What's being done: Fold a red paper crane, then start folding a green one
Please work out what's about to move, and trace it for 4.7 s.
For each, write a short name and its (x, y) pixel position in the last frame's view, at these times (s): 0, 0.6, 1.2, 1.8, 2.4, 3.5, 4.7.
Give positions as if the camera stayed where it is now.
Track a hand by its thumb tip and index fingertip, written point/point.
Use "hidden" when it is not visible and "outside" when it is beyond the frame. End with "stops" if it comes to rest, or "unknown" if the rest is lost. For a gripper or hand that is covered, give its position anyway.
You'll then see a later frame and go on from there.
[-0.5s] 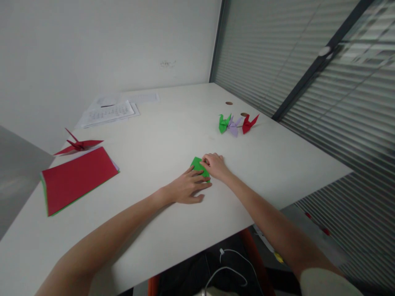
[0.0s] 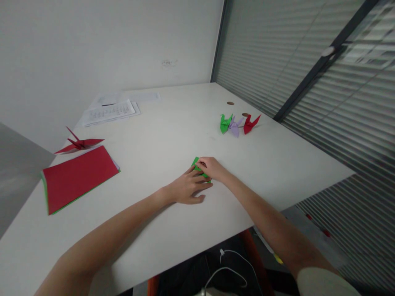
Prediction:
green folded origami paper: (199, 169) (196, 172) (195, 172) (195, 173) (195, 173) (194, 175) (194, 176)
left hand: (204, 198)/(213, 187) (196, 176)/(193, 170) (193, 175)/(194, 174) (193, 176)/(194, 174) (192, 176)/(193, 174) (192, 179)/(191, 169) (192, 178)/(193, 169)
right hand: (196, 164)/(197, 169) (198, 171)/(198, 172) (198, 175)/(195, 177) (198, 176)/(194, 175) (197, 175)/(188, 168) stops

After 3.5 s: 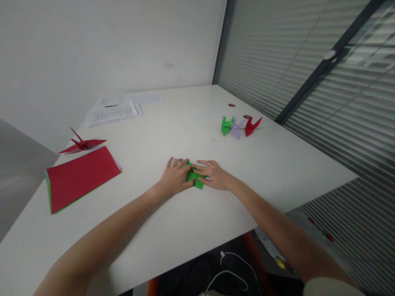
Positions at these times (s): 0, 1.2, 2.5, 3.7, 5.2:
green folded origami paper: (195, 177) (195, 177) (195, 177) (196, 176) (196, 161)
left hand: (193, 180)/(192, 170) (194, 179)/(195, 170) (194, 180)/(196, 167) (195, 180)/(195, 173) (186, 168)/(187, 171)
right hand: (198, 179)/(189, 170) (198, 179)/(189, 170) (198, 179)/(191, 171) (203, 182)/(201, 175) (203, 159)/(195, 160)

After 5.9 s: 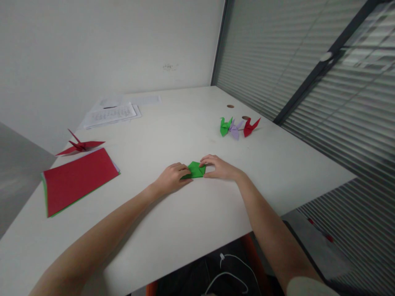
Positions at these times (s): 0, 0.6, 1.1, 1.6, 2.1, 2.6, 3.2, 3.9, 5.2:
green folded origami paper: (196, 170) (195, 168) (189, 167) (190, 165) (191, 168) (192, 168) (194, 171) (193, 169) (191, 167)
left hand: (192, 179)/(191, 176) (191, 179)/(191, 178) (190, 177)/(193, 170) (189, 176)/(191, 172) (193, 190)/(197, 177) (190, 185)/(195, 178) (187, 185)/(193, 184) (190, 176)/(189, 180) (188, 178)/(193, 178)
right hand: (204, 176)/(199, 168) (203, 167)/(197, 163) (195, 178)/(191, 175) (191, 172)/(189, 173) (197, 171)/(195, 171) (195, 173)/(195, 173) (198, 178)/(198, 176) (196, 170)/(200, 171) (193, 166)/(200, 170)

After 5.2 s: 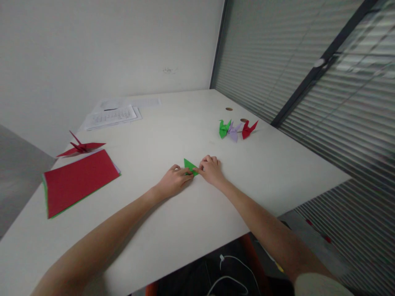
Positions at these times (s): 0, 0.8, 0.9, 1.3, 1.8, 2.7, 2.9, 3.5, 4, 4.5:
green folded origami paper: (191, 169) (191, 169) (191, 169) (192, 169) (189, 168) (186, 176) (185, 177) (196, 159) (196, 160) (195, 163)
left hand: (188, 179)/(193, 179) (184, 184)/(193, 181) (184, 184)/(193, 181) (185, 182)/(193, 180) (190, 184)/(193, 171) (190, 168)/(189, 170) (189, 166)/(182, 172) (191, 167)/(189, 172) stops
right hand: (193, 167)/(200, 171) (194, 167)/(201, 170) (195, 168)/(202, 169) (197, 169)/(200, 168) (193, 171)/(192, 172) (190, 169)/(194, 173) (189, 170)/(194, 173) (200, 156)/(203, 160) (201, 155)/(203, 160) (199, 158)/(201, 162)

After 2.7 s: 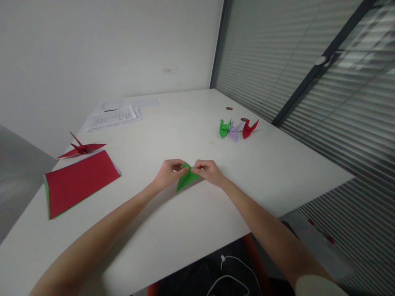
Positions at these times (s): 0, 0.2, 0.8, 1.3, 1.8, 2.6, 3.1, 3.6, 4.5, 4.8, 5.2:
green folded origami paper: (186, 176) (185, 178) (196, 159) (196, 160) (195, 163) (193, 170) (188, 167) stops
left hand: (190, 168)/(189, 170) (189, 166)/(182, 172) (190, 167)/(189, 172) (189, 166)/(188, 170) (188, 167)/(188, 173) (188, 170)/(187, 162) (183, 173)/(189, 171) (187, 177)/(188, 177) (185, 175)/(184, 178) (186, 174)/(182, 177) (186, 173)/(185, 173)
right hand: (190, 169)/(194, 174) (189, 171)/(194, 174) (200, 156)/(203, 160) (201, 156)/(203, 160) (199, 158)/(201, 162) (193, 165)/(194, 162) (192, 176)/(188, 170) (192, 176)/(188, 174) (191, 169)/(195, 171) stops

